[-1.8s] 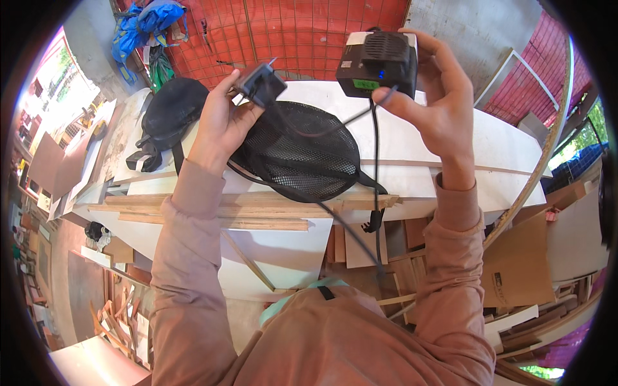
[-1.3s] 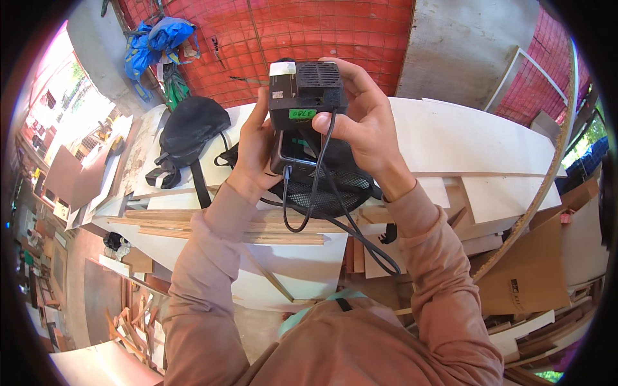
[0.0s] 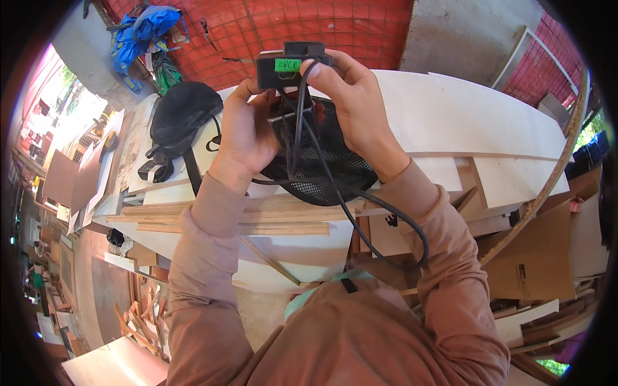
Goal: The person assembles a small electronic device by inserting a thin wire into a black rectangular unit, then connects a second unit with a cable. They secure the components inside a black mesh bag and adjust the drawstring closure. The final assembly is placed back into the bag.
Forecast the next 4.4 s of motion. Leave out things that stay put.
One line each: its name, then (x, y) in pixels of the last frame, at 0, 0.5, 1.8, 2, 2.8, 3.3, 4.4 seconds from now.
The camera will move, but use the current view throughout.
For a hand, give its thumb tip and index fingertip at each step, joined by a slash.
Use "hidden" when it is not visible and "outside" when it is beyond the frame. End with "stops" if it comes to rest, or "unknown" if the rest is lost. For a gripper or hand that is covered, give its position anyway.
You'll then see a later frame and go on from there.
black vented device with green label: (293, 67) (293, 71) (305, 125) (267, 118) (215, 135) (255, 118) (324, 110)
black rectangular power bank: (292, 114) (295, 116) (245, 148) (252, 171) (243, 168) (282, 160) (291, 147)
black mesh waist bag: (322, 164) (322, 164) (322, 164) (322, 164) (322, 164) (333, 159) (344, 143)
long black cable: (352, 220) (350, 220) (339, 257) (329, 255) (311, 259) (372, 231) (393, 271)
left hand: (261, 76)/(297, 82) (271, 86)/(292, 78) (232, 110)/(247, 97) (205, 88)/(260, 87) (178, 109)/(235, 103) (221, 97)/(277, 92) (297, 81)/(306, 97)
right hand: (305, 66)/(301, 61) (307, 71)/(303, 57) (303, 172)/(328, 85) (271, 164)/(293, 75) (312, 158)/(300, 113) (333, 154)/(337, 140) (351, 85)/(314, 75)

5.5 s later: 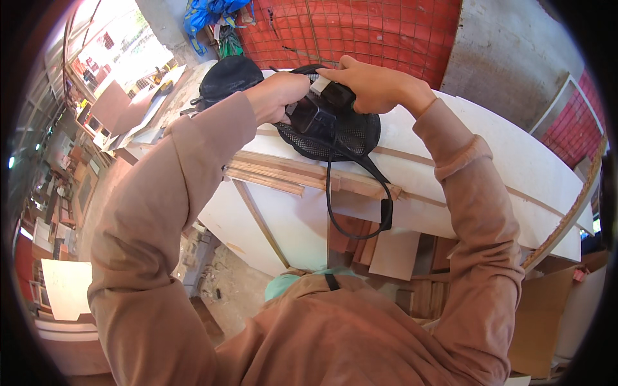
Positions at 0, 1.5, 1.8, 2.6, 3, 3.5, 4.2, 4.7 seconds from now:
black vented device with green label: (333, 94) (332, 91) (335, 98) (342, 101) (342, 101) (342, 101) (340, 109) (348, 101)
black rectangular power bank: (304, 114) (314, 116) (309, 109) (310, 105) (314, 100) stops
left hand: (311, 92)/(317, 90) (325, 93)/(313, 87) (298, 98)/(287, 83) (318, 123)/(301, 77) (322, 116)/(301, 77) (314, 118)/(305, 76) (311, 126)/(321, 81) (306, 123)/(324, 89)
right hand: (358, 103)/(324, 75) (364, 115)/(336, 87) (366, 110)/(334, 86) (363, 85)/(339, 75) (371, 91)/(367, 78) (385, 130)/(391, 125) (372, 125)/(345, 96) (383, 115)/(343, 89)

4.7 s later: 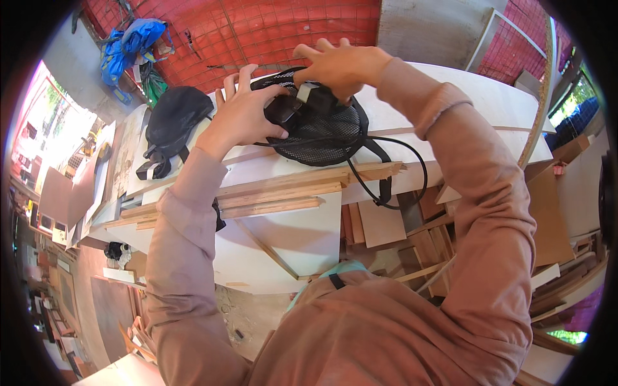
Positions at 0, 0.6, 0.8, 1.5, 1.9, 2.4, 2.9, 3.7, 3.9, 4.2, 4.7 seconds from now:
black vented device with green label: (317, 98) (327, 93) stops
black mesh waist bag: (309, 121) (309, 121) (312, 122) (301, 121) (304, 113) (305, 114) (292, 115) (278, 112) (269, 118) (285, 114) (296, 106)
long black cable: (391, 207) (391, 207) (391, 207) (391, 207) (391, 207) (347, 159) (324, 166) (338, 154) stops
left hand: (278, 135)/(284, 94) (290, 130)/(279, 89) (296, 125)/(282, 88) (252, 137)/(271, 123) (264, 119)/(263, 112) (278, 142)/(284, 124) (251, 168)/(251, 164) (219, 106)/(216, 100) (215, 97)/(213, 93) (229, 85)/(225, 69) (233, 95)/(235, 90)
right hand: (350, 102)/(301, 88) (360, 98)/(312, 80) (362, 99)/(314, 83) (356, 133)/(354, 129) (357, 160)/(364, 145) (351, 172)/(362, 159) (350, 177)/(357, 169) (314, 134)/(311, 123) (274, 119)/(279, 97) (236, 84)/(241, 77) (282, 69)/(293, 65)

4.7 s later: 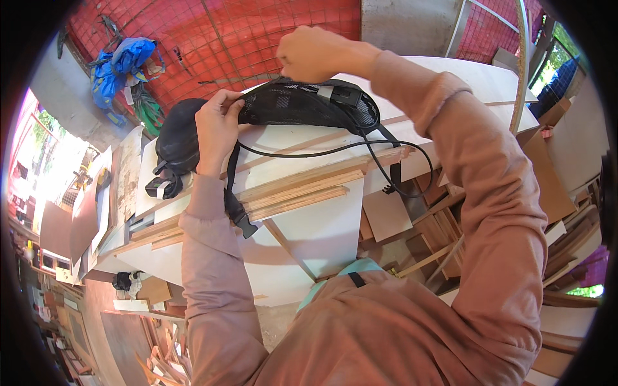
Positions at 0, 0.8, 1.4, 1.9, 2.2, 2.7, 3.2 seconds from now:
black mesh waist bag: (304, 105) (316, 104) (320, 102) (303, 103) (304, 103) stops
long black cable: (343, 149) (343, 149) (343, 149) (343, 149) (343, 149) (373, 138) (357, 215)
left hand: (239, 102)/(241, 97) (293, 88)/(294, 79) (290, 87)/(291, 81) (340, 124)/(346, 119) (345, 120)/(348, 114) (359, 109)/(361, 100) (357, 108)/(358, 99)
right hand: (288, 72)/(296, 67) (312, 69)/(324, 68) (369, 112)/(377, 108) (368, 128)/(374, 122) (369, 121)/(374, 114) (379, 129)/(386, 124) (396, 222)/(395, 216)

